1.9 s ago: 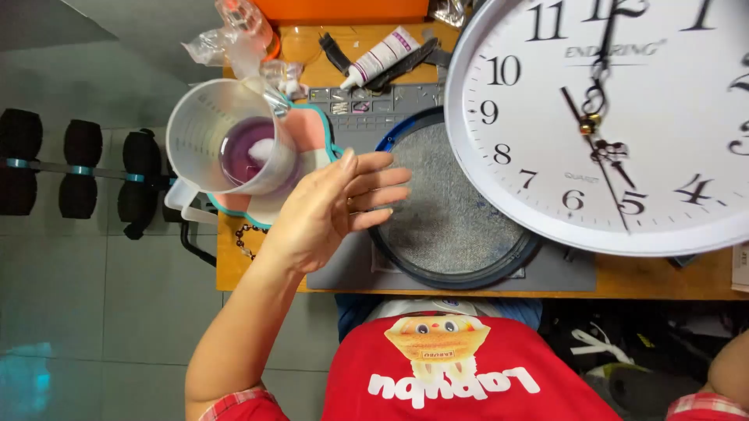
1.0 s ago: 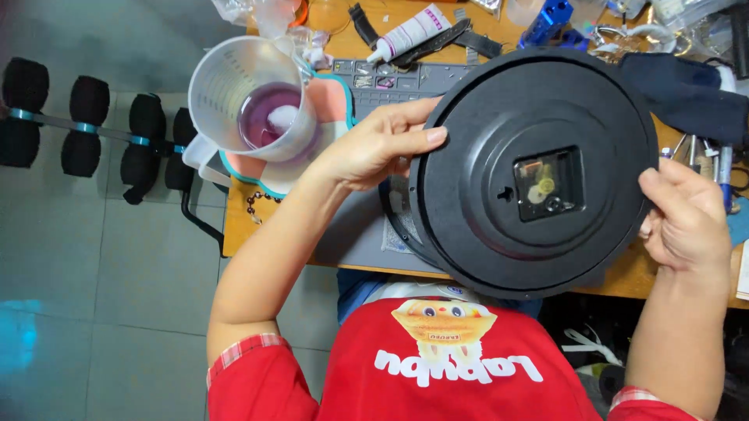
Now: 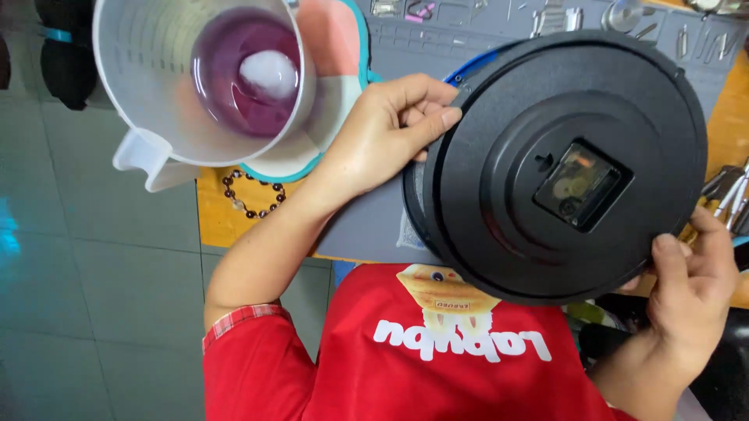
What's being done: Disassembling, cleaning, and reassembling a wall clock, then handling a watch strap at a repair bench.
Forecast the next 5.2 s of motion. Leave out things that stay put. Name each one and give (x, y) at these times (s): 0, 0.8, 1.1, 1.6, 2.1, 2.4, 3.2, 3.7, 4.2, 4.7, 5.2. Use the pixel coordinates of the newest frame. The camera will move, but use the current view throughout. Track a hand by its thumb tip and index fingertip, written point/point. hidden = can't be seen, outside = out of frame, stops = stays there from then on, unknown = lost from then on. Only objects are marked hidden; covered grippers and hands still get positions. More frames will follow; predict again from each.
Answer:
clock body with white dial and black back: (568, 167) (556, 156) (553, 162) (545, 158) (539, 162) (542, 163) (542, 162) (546, 161) (543, 163) (536, 163) (544, 170)
left hand: (457, 116)/(463, 109) (446, 107)/(456, 86) (446, 112)/(457, 91) (442, 113)/(454, 97) (445, 112)/(454, 92) (443, 114)/(452, 99) (443, 124)/(447, 104) (435, 124)/(444, 107) (429, 130)/(456, 107) (427, 129)/(452, 109) (466, 122)/(485, 107)
right hand: (663, 237)/(682, 205) (617, 243)/(640, 216) (616, 251)/(640, 226) (605, 245)/(630, 228) (595, 248)/(625, 237) (595, 249)/(627, 244) (627, 235)/(625, 244) (644, 224)/(638, 240) (638, 229)/(632, 246) (620, 232)/(614, 257) (573, 260)/(601, 221)

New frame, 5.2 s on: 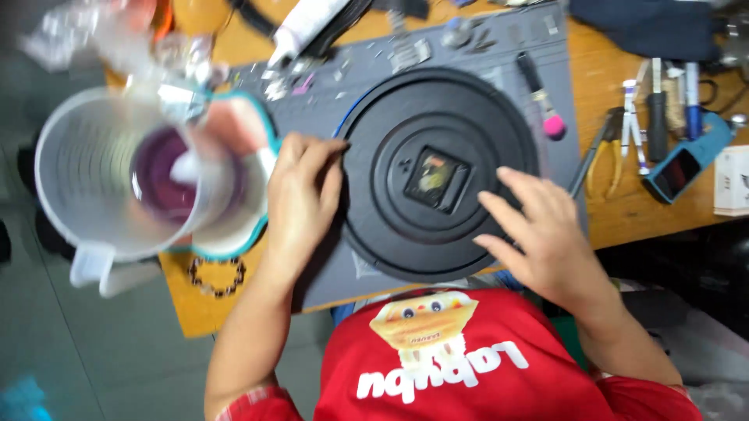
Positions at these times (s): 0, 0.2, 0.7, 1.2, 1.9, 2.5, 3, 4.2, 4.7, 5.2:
slim dark gray screwdriver: (585, 166) (585, 166) (585, 166) (585, 166) (585, 166) (585, 166) (585, 166) hidden hidden (569, 59)
left hand: (334, 160)/(344, 144) (445, 227)/(442, 175) (473, 224)/(466, 175) (457, 218)/(447, 178) (339, 129)/(342, 109) (345, 144)/(352, 141) (336, 133)/(338, 127) (342, 116)/(344, 105) (346, 120)/(350, 112) (336, 122)/(342, 119)
right hand: (481, 238)/(483, 197) (482, 236)/(486, 194) (517, 147)/(501, 143) (374, 54)/(391, 66) (344, 111)/(350, 109) (520, 202)/(516, 185) outside unknown

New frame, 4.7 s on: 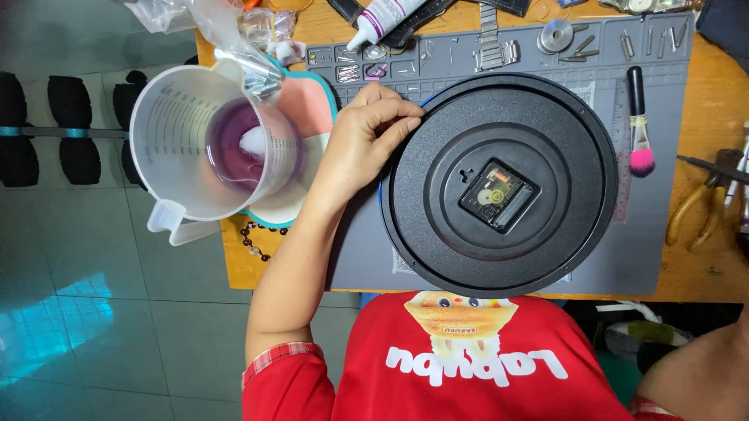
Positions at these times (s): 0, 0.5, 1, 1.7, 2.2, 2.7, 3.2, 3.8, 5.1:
slim dark gray screwdriver: hidden (704, 98) (439, 95) (426, 103) (426, 105) hidden hidden (422, 79) (440, 96)
left hand: (418, 120)/(425, 112) (408, 121)/(415, 119) (397, 135)/(408, 113) (399, 136)/(407, 117) (398, 135)/(408, 115) (409, 126)/(410, 107) (425, 126)/(423, 107) (417, 116)/(411, 96) (418, 128)/(428, 110)

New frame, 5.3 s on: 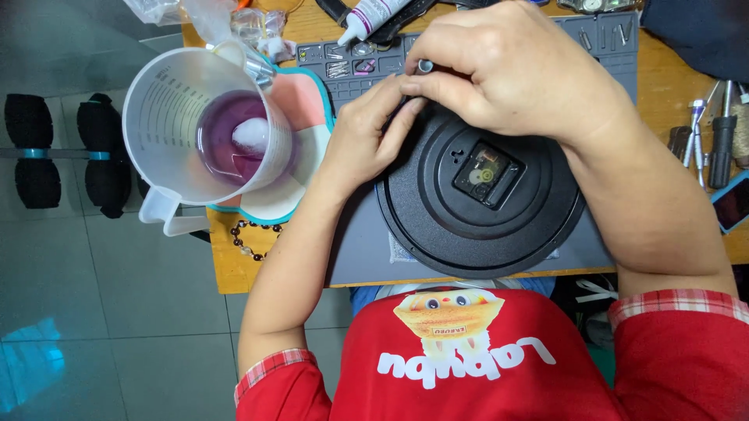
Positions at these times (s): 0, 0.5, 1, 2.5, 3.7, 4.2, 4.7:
slim dark gray screwdriver: (424, 69) (415, 63) (425, 56) (708, 72) (692, 54) (667, 63) (648, 63)
left hand: (423, 107)/(424, 88) (422, 107)/(413, 77) (415, 96)/(423, 80) (591, 90)/(592, 84) (560, 92)/(562, 93) (551, 84)/(565, 82) (545, 110)/(558, 87)
right hand: (407, 77)/(417, 67) (393, 70)/(424, 60) (405, 71)/(430, 54) outside (720, 27)/(738, 30) (679, 52)/(706, 42) (641, 56)/(678, 43)

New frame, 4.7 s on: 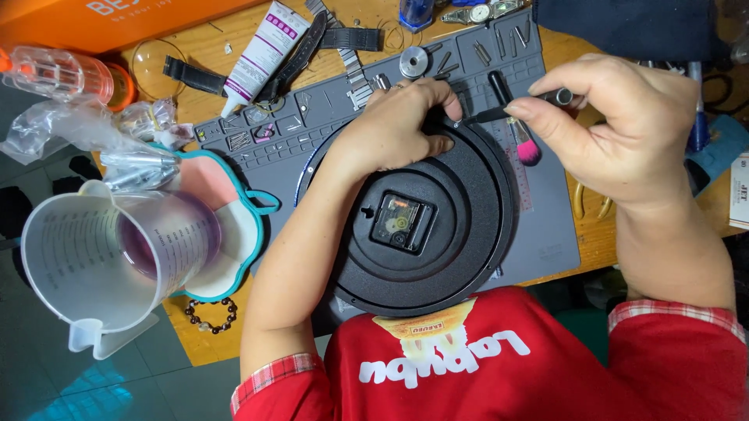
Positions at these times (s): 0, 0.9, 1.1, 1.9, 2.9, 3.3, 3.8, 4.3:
left hand: (446, 148)/(455, 121) (485, 119)/(469, 117) (494, 128)/(492, 120) (496, 125)/(478, 112) (489, 126)/(468, 127) (500, 120)/(494, 105) (505, 118)/(486, 120) (497, 120)/(498, 107)
right hand: (506, 103)/(540, 84) (439, 112)/(525, 97) (514, 107)/(532, 116) (528, 102)/(539, 114) (526, 95)/(544, 91) (529, 93)/(527, 98) (524, 94)/(524, 83) (517, 105)/(527, 91)

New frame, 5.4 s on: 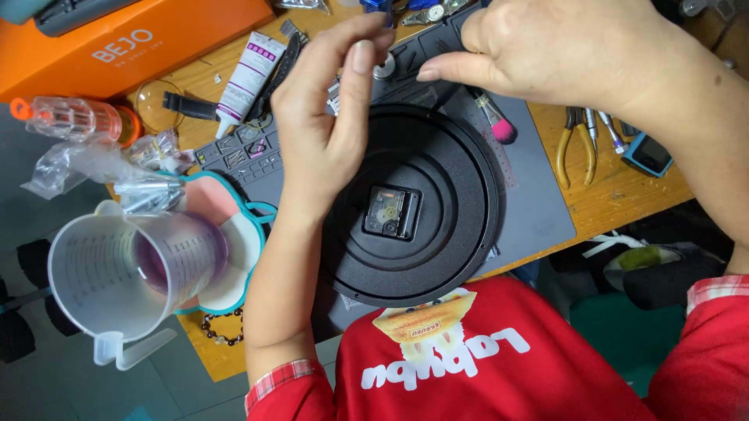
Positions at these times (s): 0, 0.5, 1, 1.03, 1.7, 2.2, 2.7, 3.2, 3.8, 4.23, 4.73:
clock body with white dial and black back: (398, 206) (398, 206) (398, 206) (398, 206) (400, 204) (397, 199) (402, 221) (449, 169) (413, 187) (393, 205) (420, 233)
blue clock frame with clear cover: (396, 206) (396, 206) (396, 206) (396, 206) (398, 204) (395, 199) (395, 234) (451, 165) (413, 183) (393, 201) (421, 232)
slim dark gray screwdriver: (456, 89) (539, 63) (548, 113) (544, 113) (549, 121) (549, 121) (549, 121) (549, 121) (549, 121) (549, 121) hidden
left hand: (363, 50)/(382, 24) (296, 269)/(285, 254) (317, 270)/(309, 252) (316, 270)/(310, 252) (337, 271)/(315, 251) (337, 260)/(305, 224) (345, 295)/(308, 208) (302, 219)/(302, 172) (285, 215)/(292, 193) (306, 295)/(305, 266) (341, 304)/(340, 266)
right hand: (431, 76)/(503, 41) (615, 51)/(592, 45) (561, 144)/(573, 140) (557, 146)/(569, 142) (510, 176)/(503, 171) (474, 256)/(501, 185) (486, 258)/(465, 247) (531, 182)/(545, 135) (506, 210)/(499, 171) (468, 171)/(461, 147) (447, 104)/(432, 118)

